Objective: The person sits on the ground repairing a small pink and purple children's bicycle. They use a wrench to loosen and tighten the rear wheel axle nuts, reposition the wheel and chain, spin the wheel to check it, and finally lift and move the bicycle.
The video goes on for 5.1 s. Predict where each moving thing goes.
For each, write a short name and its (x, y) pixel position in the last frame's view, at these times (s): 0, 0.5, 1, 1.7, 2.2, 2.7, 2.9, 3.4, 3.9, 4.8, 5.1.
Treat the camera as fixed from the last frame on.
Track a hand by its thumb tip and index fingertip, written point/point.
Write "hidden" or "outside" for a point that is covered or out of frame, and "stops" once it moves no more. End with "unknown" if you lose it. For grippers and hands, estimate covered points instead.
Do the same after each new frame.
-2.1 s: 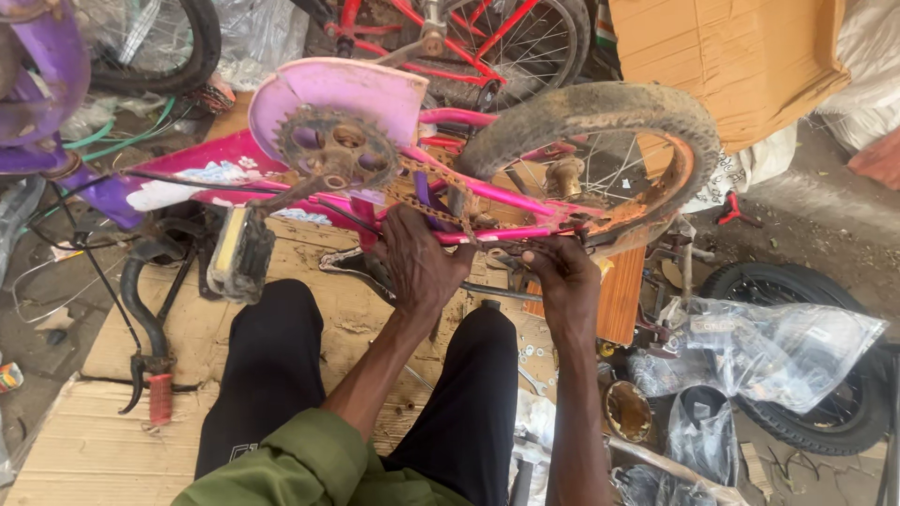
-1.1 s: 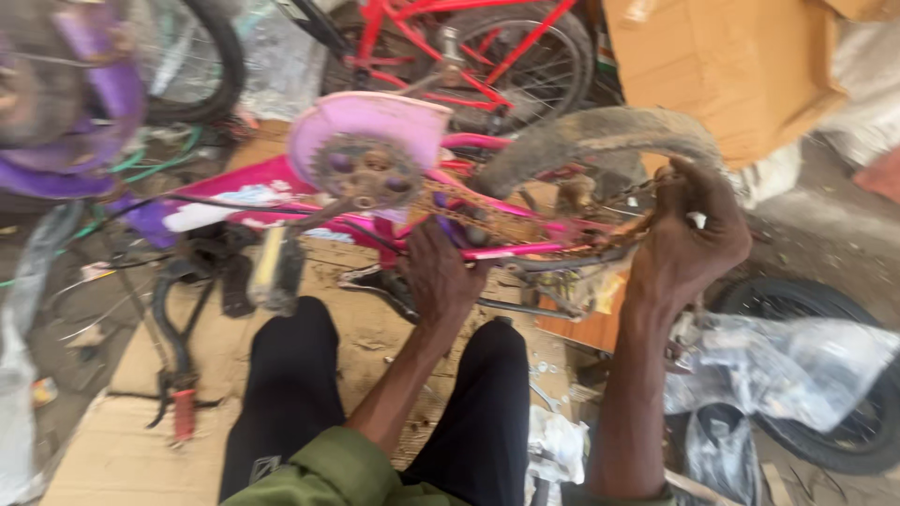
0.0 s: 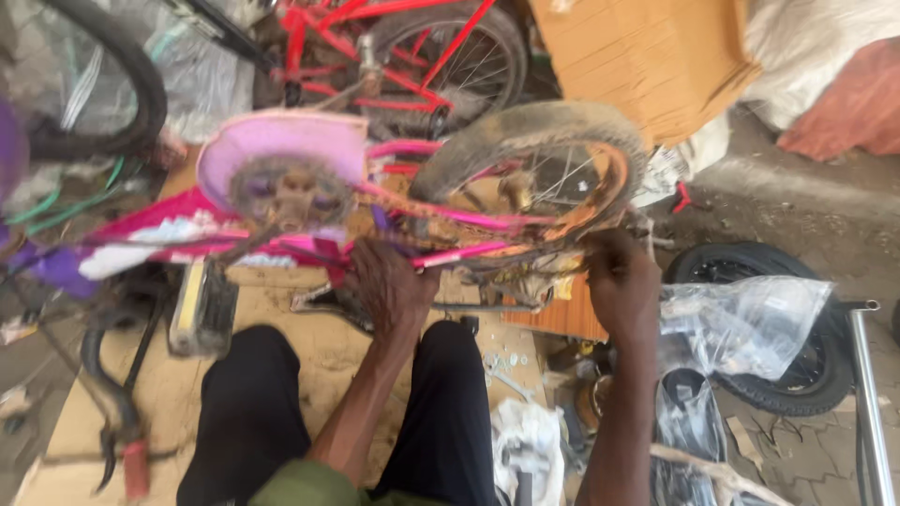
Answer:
pink and purple children's bicycle: (290, 205) (294, 206) (284, 213) (277, 212) (296, 194) (285, 189) (287, 186) (245, 195) (247, 193) (267, 182) (276, 178)
small muddy bicycle wheel with orange rim: (529, 190) (530, 187) (527, 154) (668, 416) hidden hidden hidden outside outside hidden hidden
rusty bicycle chain: (408, 218) (408, 218) (408, 218) (408, 218) (408, 218) (408, 218) (403, 203) (416, 218) (504, 153) (428, 29) (453, 58)
left hand: (446, 256)/(372, 235) (453, 271)/(381, 243) (415, 244)/(384, 225) (410, 240)/(386, 224) (404, 256)/(372, 238) (200, 259)/(142, 242) (191, 265)/(161, 260) (158, 284)/(127, 275) (155, 272)/(116, 264) (138, 251)/(86, 231) (321, 163)/(281, 109)
right hand: (588, 258)/(580, 243) (567, 241)/(557, 228) (565, 86)/(562, 101) (731, 334)/(725, 333) (600, 350)/(602, 344) (500, 309)/(522, 285) (431, 250)/(446, 228) (572, 247)/(577, 233) (667, 53)/(665, 59) outside outside

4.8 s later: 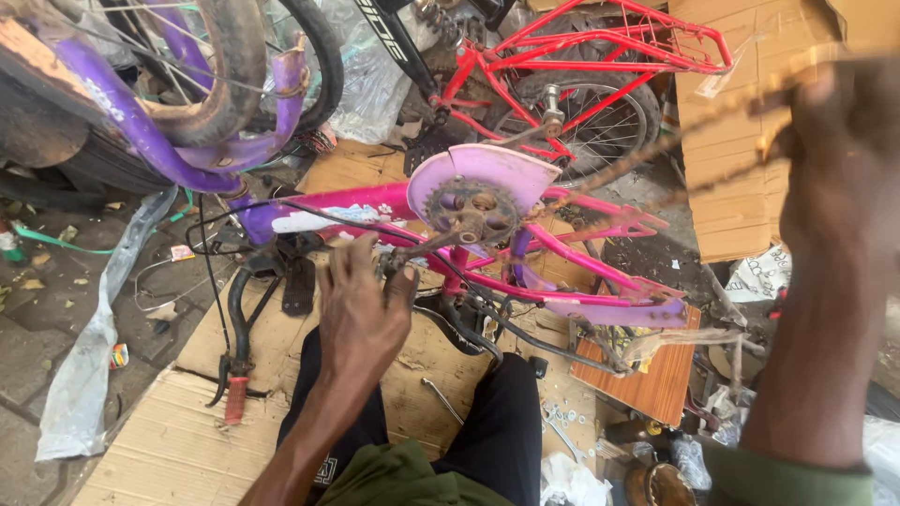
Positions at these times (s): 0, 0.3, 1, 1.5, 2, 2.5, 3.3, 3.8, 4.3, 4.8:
rusty bicycle chain: (647, 171) (665, 201) (575, 220) (581, 182) (544, 173) (473, 74) (433, 141) (434, 186) (421, 161) (581, 267)
left hand: (414, 258)/(382, 236) (552, 237)/(538, 199) (517, 177)/(512, 169) (501, 152)/(497, 141) (496, 144)/(479, 133) (393, 98)/(391, 116) (347, 161)/(351, 161) (359, 190)/(363, 220) (311, 195)/(330, 207) (496, 394)/(529, 353)
right hand: (803, 87)/(799, 86) (794, 168)/(805, 167) (634, 259)/(634, 228) (681, 194)/(676, 204) (611, 202)/(622, 191) (548, 50)/(559, 24) (493, 147)/(489, 119) (469, 156)/(465, 137) (524, 141)/(509, 121) (652, 171)/(626, 177)

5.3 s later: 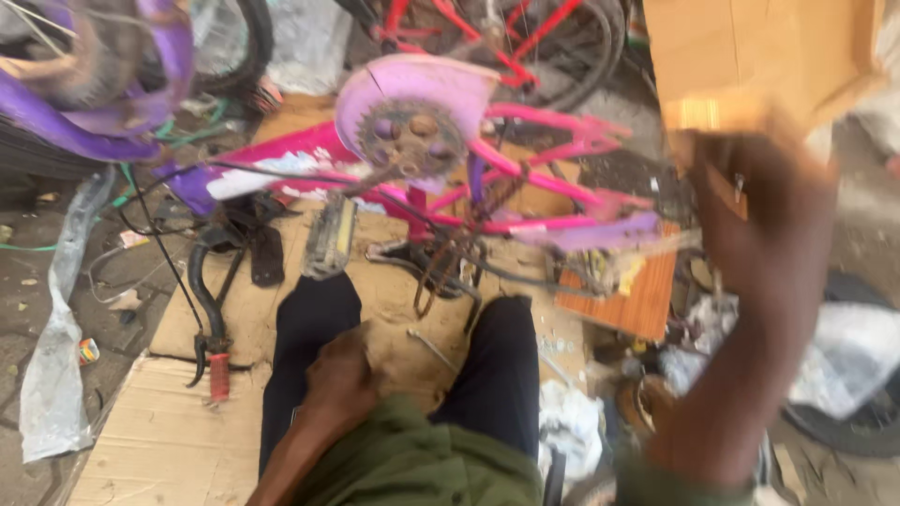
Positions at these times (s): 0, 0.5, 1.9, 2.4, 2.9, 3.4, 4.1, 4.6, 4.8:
pink and purple children's bicycle: (408, 152) (417, 144) (413, 150) (366, 155) (388, 184) (402, 161) (405, 150) stops
dark oil bottle with nozzle: hidden hidden hidden hidden hidden hidden (520, 41) (457, 17) (458, 25)
left hand: (376, 362)/(366, 315) (345, 223)/(345, 227) (437, 255)/(441, 263) (375, 219)/(381, 232) (457, 293)/(449, 296) (416, 268)/(407, 264) (404, 274)/(398, 281) (404, 273)/(390, 285) (402, 270)/(391, 275)
right hand: (686, 145)/(693, 142) (597, 193)/(600, 176) (602, 194)/(607, 178) (647, 269)/(669, 259) (605, 329)/(614, 332) unknown

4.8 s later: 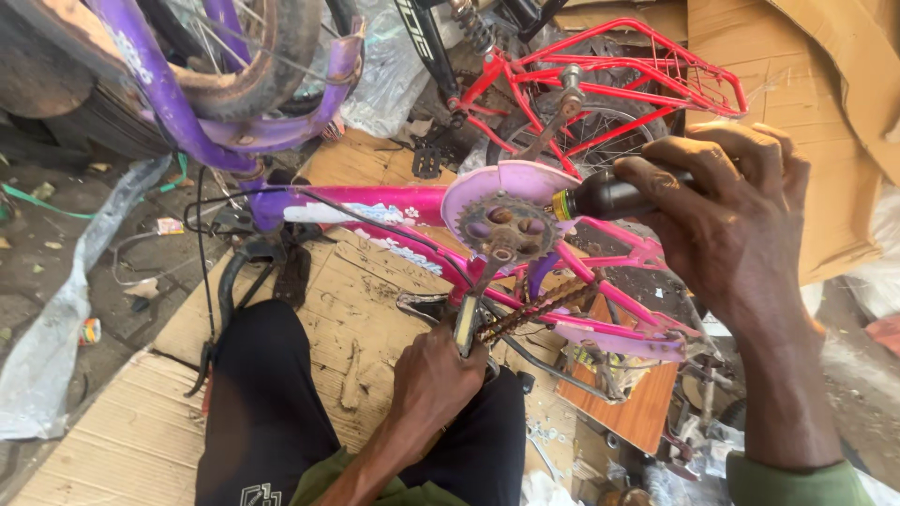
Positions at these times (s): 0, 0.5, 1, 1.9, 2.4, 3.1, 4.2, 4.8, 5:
pink and purple children's bicycle: (502, 239) (497, 241) (499, 239) (547, 176) (557, 155) (561, 146) (551, 137) stops
dark oil bottle with nozzle: (613, 195) (622, 203) (617, 199) (652, 115) (652, 87) (651, 78) (640, 66) stops
left hand: (480, 344)/(463, 343) (480, 342)/(462, 334) (439, 185)/(443, 183) (501, 132)/(481, 141) (516, 121)/(491, 129) (523, 120)/(490, 122) (517, 116)/(487, 107) stops
right hand: (633, 215)/(621, 170) (642, 222)/(630, 178) (643, 224)/(629, 178) (672, 133)/(656, 85) (667, 101)/(649, 60) (665, 95)/(645, 49) (653, 80)/(630, 39) stops

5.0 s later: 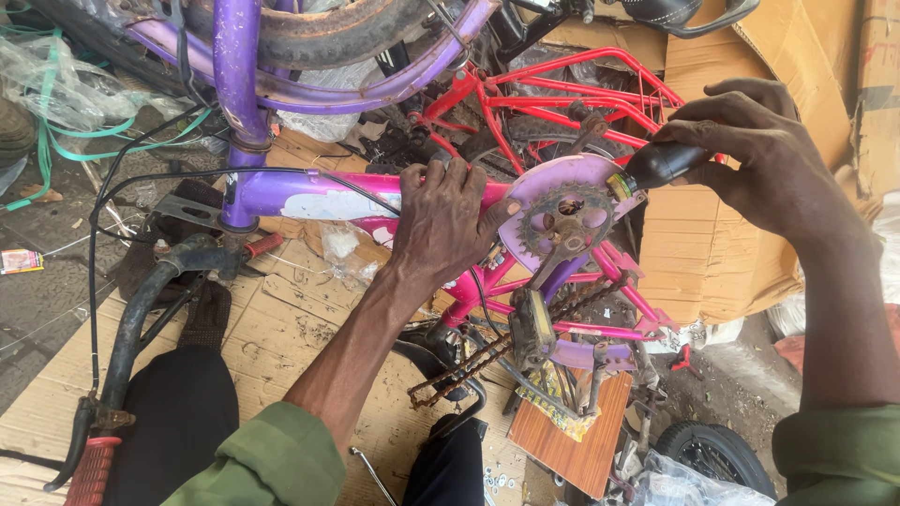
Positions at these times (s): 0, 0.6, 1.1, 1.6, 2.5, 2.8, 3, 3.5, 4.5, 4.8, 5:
pink and purple children's bicycle: (557, 228) (558, 233) (557, 238) (573, 244) (541, 250) (564, 254) (558, 259) (555, 247) (556, 271) (548, 279) (542, 309)
dark oil bottle with nozzle: (668, 163) (665, 168) (696, 273) (717, 274) (727, 292) (719, 289) (731, 301) (734, 296) (738, 312) (737, 319) (740, 344)
left hand: (519, 205)/(477, 181) (517, 206)/(477, 182) (526, 215)/(484, 183) (544, 279)/(548, 275) (635, 272)/(623, 228) (593, 296)/(589, 266) (680, 332)/(661, 295) (676, 297)/(680, 283) (664, 338)/(652, 322) (469, 329)/(477, 330) (480, 376)/(487, 375)
right hand: (681, 176)/(661, 130) (677, 194)/(678, 140) (706, 267)/(690, 269) (717, 273)/(705, 270) (731, 291)/(728, 279) (722, 291)/(715, 283) (731, 303)/(731, 291) (723, 302)/(745, 287) (737, 314)/(737, 299) (735, 321)/(730, 309) (734, 347)/(728, 336)

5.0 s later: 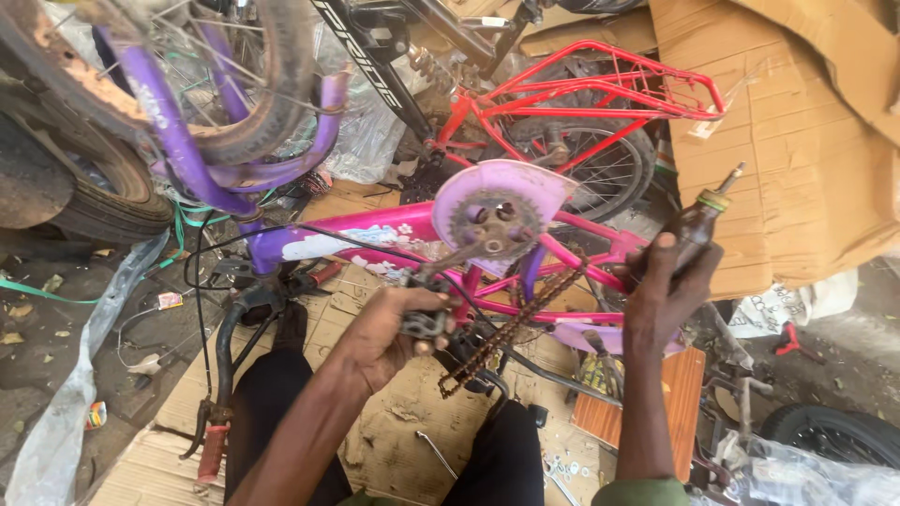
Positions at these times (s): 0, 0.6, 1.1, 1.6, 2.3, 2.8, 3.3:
pink and purple children's bicycle: (489, 236) (456, 327) (459, 349) (475, 272) (496, 267) (482, 298) (499, 294)
dark oil bottle with nozzle: (683, 236) (692, 342) (702, 376) (645, 304) (657, 283) hidden hidden
left hand: (441, 292)/(455, 296) (390, 407)/(400, 406) (399, 438)/(401, 422) (152, 118)/(25, 113) (154, 140)/(135, 140) (100, 177)/(94, 184) (149, 115)/(140, 119)
right hand: (670, 236)/(679, 235) (674, 340)/(686, 333) (686, 386)/(698, 371) (654, 279)/(638, 290) (678, 271)/(660, 272) unknown

